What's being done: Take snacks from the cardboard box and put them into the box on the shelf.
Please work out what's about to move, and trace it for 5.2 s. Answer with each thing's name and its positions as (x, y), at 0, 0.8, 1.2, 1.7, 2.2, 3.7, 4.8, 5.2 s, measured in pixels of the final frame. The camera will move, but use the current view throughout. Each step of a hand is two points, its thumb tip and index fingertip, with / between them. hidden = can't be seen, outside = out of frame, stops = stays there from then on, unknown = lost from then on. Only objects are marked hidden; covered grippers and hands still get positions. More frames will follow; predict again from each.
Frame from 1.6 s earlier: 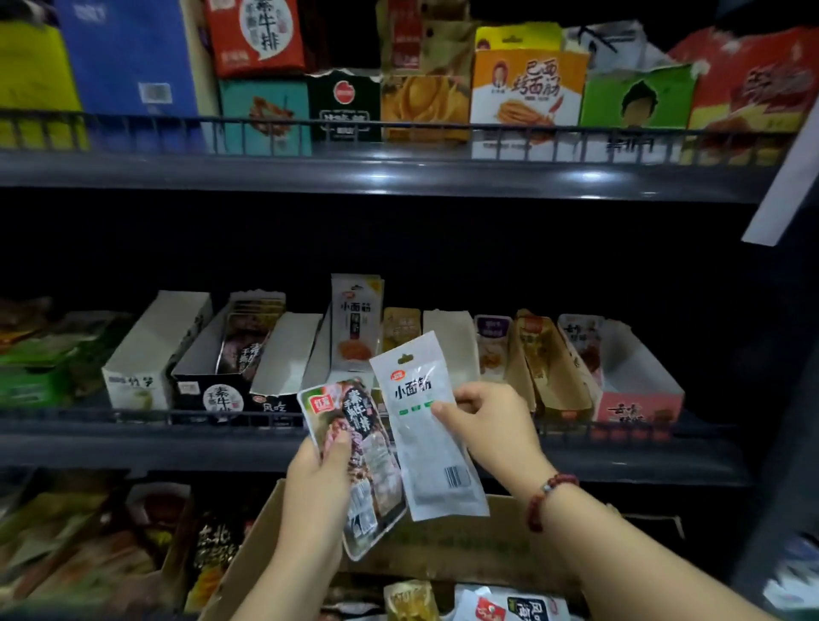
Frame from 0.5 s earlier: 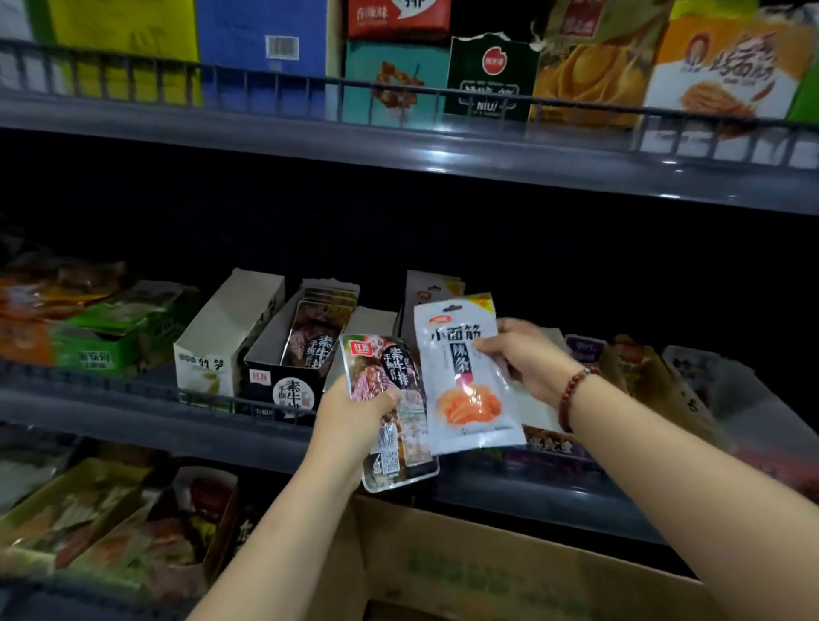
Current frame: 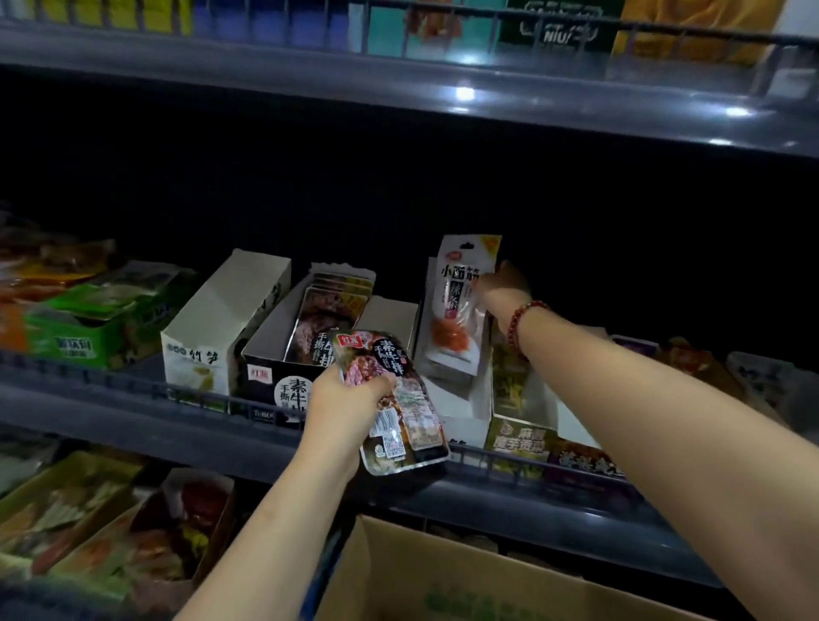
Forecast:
white spicy gluten snack packet: (461, 305) (453, 320) stops
dark vegetarian steak packet: (390, 402) (405, 403) (424, 404) (446, 382) (366, 356) (320, 340) (333, 337) (333, 337)
left hand: (392, 374)/(386, 368) (409, 373)/(404, 362) (427, 379)/(420, 363) (484, 390)/(418, 320) (359, 338)/(396, 342) (302, 402)/(303, 333) outside outside
right hand: (479, 277)/(492, 264) (479, 290)/(477, 279) (473, 299)/(469, 284) (475, 336)/(487, 305) (398, 304)/(390, 288) (349, 314)/(341, 286) outside outside

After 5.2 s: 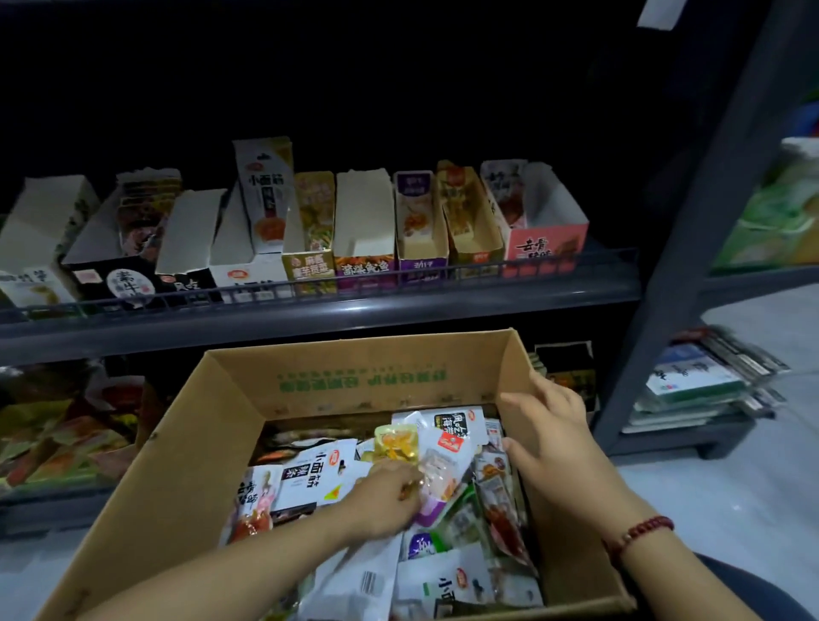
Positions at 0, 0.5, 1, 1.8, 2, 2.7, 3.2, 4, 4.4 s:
yellow-green konjac snack packet: hidden hidden hidden (457, 466) (470, 485) (502, 449) (498, 475) (397, 339) (268, 254)
pink and white meat snack packet: hidden hidden hidden (413, 352) (419, 358) (431, 360) (501, 356) (398, 431) (349, 357)
purple and white squid snack packet: (438, 476) (448, 471) (438, 453) (449, 367) (452, 376) (475, 366) (445, 382) (299, 323) (205, 259)
gold fish snack packet: (397, 448) (413, 457) (401, 442) (392, 403) (414, 414) (393, 412) (407, 428) (341, 366) (299, 316)
left hand: (424, 493)/(420, 473) (446, 484)/(393, 412) (423, 470)/(402, 402) (436, 405)/(394, 352) (456, 414)/(407, 356) (401, 396)/(400, 382) (446, 416)/(442, 396) (376, 346)/(374, 332) (334, 301)/(327, 288)
right hand: (498, 431)/(496, 384) (498, 433)/(496, 382) (496, 435)/(498, 383) (451, 396)/(452, 379) (454, 400)/(454, 378) (507, 379)/(504, 363) (472, 399)/(499, 397) (446, 294)/(453, 305) (367, 238)/(376, 257)

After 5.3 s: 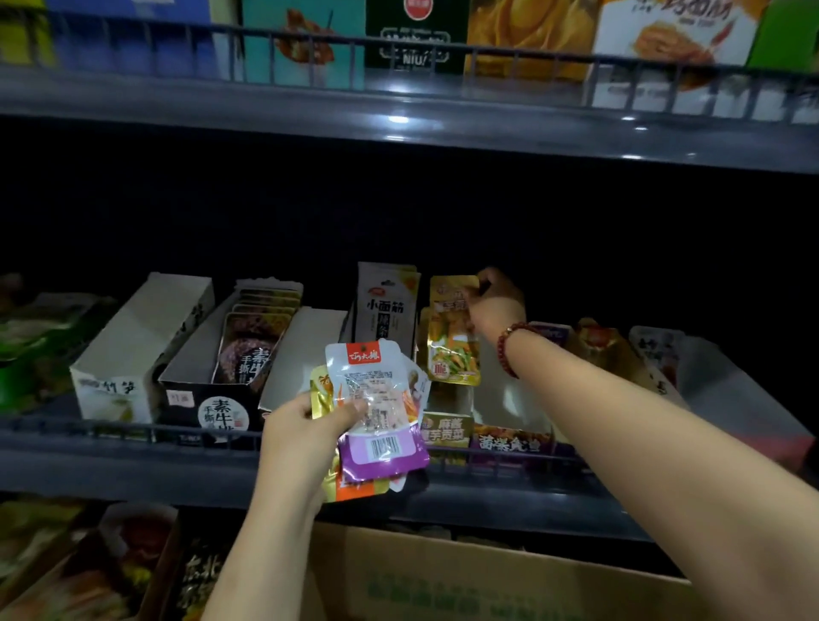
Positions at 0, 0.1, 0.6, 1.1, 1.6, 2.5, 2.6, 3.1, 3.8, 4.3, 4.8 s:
yellow-green konjac snack packet: (454, 329) (455, 332) (440, 352) stops
pink and white meat snack packet: (417, 391) (417, 389) (417, 386) (421, 383) (463, 373) (553, 478) (558, 483) (663, 511) (724, 342) (664, 375) (654, 370)
purple and white squid snack packet: (376, 410) (375, 408) (376, 407) (382, 409) (416, 398) (496, 499) (516, 504) (602, 457) (639, 416) (632, 419) (636, 425)
gold fish snack packet: (330, 438) (329, 437) (329, 436) (337, 439) (368, 440) (452, 509) (473, 520) (554, 467) (596, 423) (592, 428) (594, 435)
left hand: (367, 402)/(356, 398) (367, 401)/(357, 397) (366, 400)/(358, 398) (372, 400)/(365, 398) (402, 394)/(398, 390) (502, 483)/(496, 456) (526, 492)/(516, 462) (624, 470)/(613, 437) (641, 413)/(633, 390) (636, 414)/(627, 392) (642, 424)/(632, 400)
right hand: (468, 285)/(471, 282) (468, 292)/(470, 288) (454, 321)/(451, 310) (454, 324)/(459, 305) (456, 359)/(452, 342) (548, 407)/(545, 412) (543, 420)/(532, 413) (638, 453)/(658, 364) (738, 300)/(737, 290) (681, 344)/(668, 330) (678, 371)/(667, 314)

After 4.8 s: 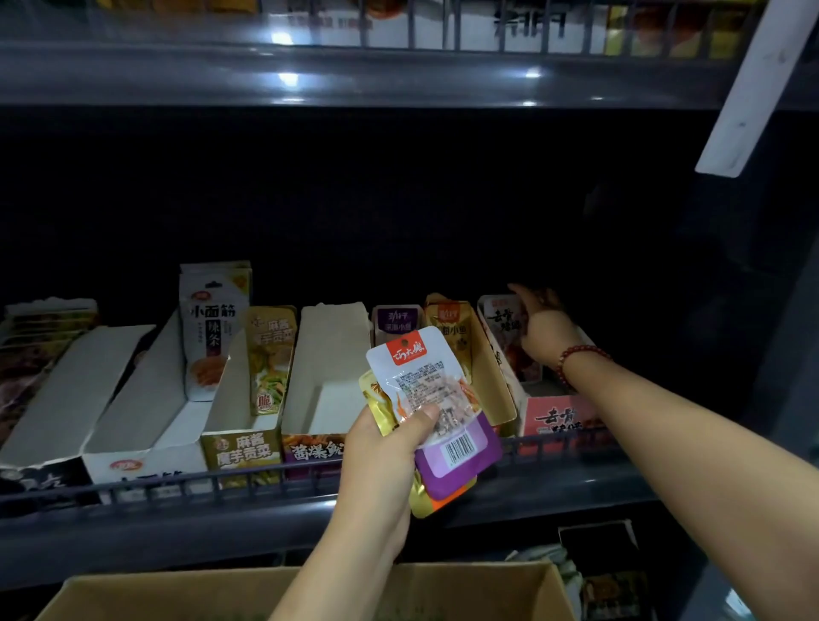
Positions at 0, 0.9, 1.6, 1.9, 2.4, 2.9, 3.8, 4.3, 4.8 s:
purple and white squid snack packet: (433, 410) (324, 507) (143, 527) (127, 550) (323, 385) (340, 339) (347, 346) (346, 347) (335, 345)
gold fish snack packet: (388, 429) (211, 574) outside outside (172, 553) (222, 458) (224, 460) (235, 460) (272, 446)
left hand: (438, 408)/(429, 383) (311, 524)/(295, 483) (27, 542)/(69, 508) (61, 540)/(111, 512) (190, 483)/(190, 469) (226, 422)/(229, 413) (228, 420)/(227, 409) (237, 421)/(239, 412) (269, 402)/(271, 398)
right hand: (528, 335)/(514, 279) (350, 429)/(337, 442) (100, 499)/(108, 513) (94, 557)/(55, 553) (304, 356)/(319, 344) (335, 313)/(345, 293) (367, 302)/(359, 289) (355, 303)/(357, 295) (321, 345)/(324, 338)

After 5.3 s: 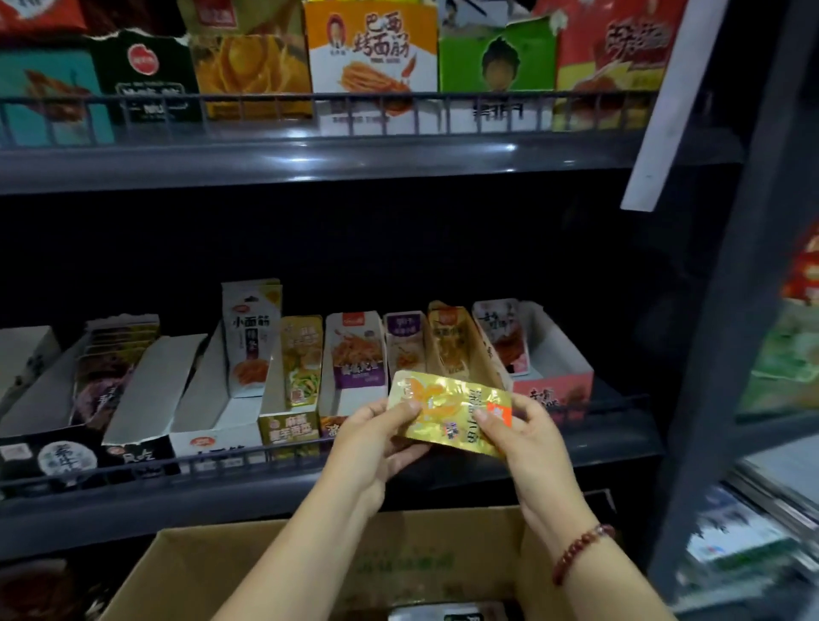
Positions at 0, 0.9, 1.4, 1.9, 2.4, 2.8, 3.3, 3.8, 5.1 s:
gold fish snack packet: (450, 412) (460, 343) (461, 337) (454, 346) stops
bunch of packets with white kelp packet on top: (448, 615) (448, 615) (448, 615) (448, 615) (448, 615) (448, 615) (448, 615) (448, 615) outside
left hand: (421, 403)/(415, 400) (457, 313)/(450, 307) (457, 307)/(449, 294) (440, 330)/(447, 316) (442, 330)/(439, 305) (455, 357)/(459, 344) (442, 556)/(458, 548) outside outside
right hand: (471, 411)/(483, 396) (510, 403)/(500, 376) (497, 418)/(488, 410) (496, 419)/(484, 406) (498, 420)/(483, 402) (508, 420)/(490, 406) (514, 561)/(491, 541) outside/(522, 541) (528, 618)/(525, 536)

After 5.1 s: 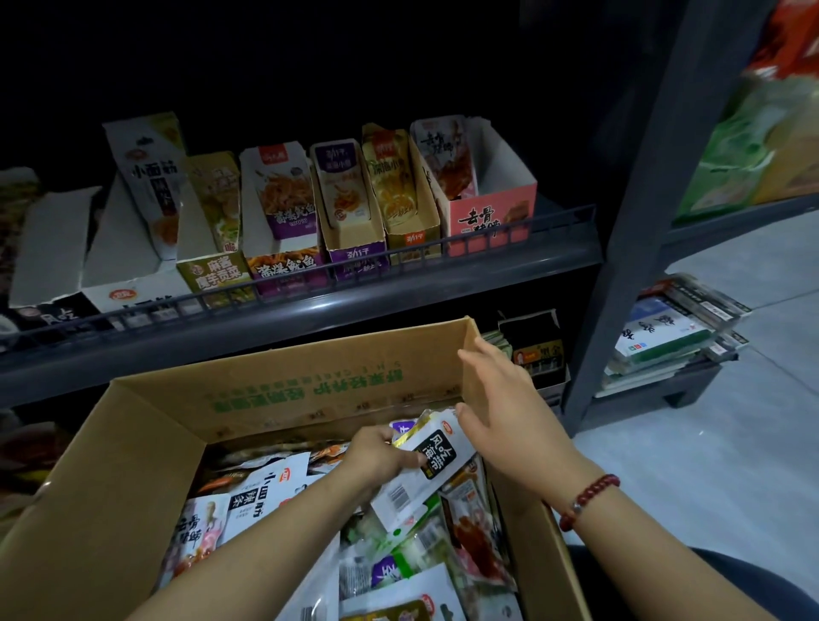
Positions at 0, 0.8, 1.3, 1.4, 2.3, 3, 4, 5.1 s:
dark vegetarian steak packet: hidden (378, 399) (379, 382) (389, 356) (214, 326) (187, 269) outside (1, 249)
bunch of packets with white kelp packet on top: (422, 469) (297, 438) (275, 431) (257, 429) (201, 398) (75, 347) outside outside
left hand: (428, 457)/(409, 451) (290, 441)/(307, 417) (272, 427)/(284, 411) (255, 420)/(261, 411) (213, 375)/(215, 353) (78, 337)/(69, 328) outside outside
right hand: (454, 397)/(455, 338) (378, 383)/(402, 332) (417, 344)/(418, 340) (436, 323)/(430, 321) (211, 402)/(251, 304) (235, 267)/(201, 216) (34, 232)/(55, 236) (5, 233)/(16, 222)

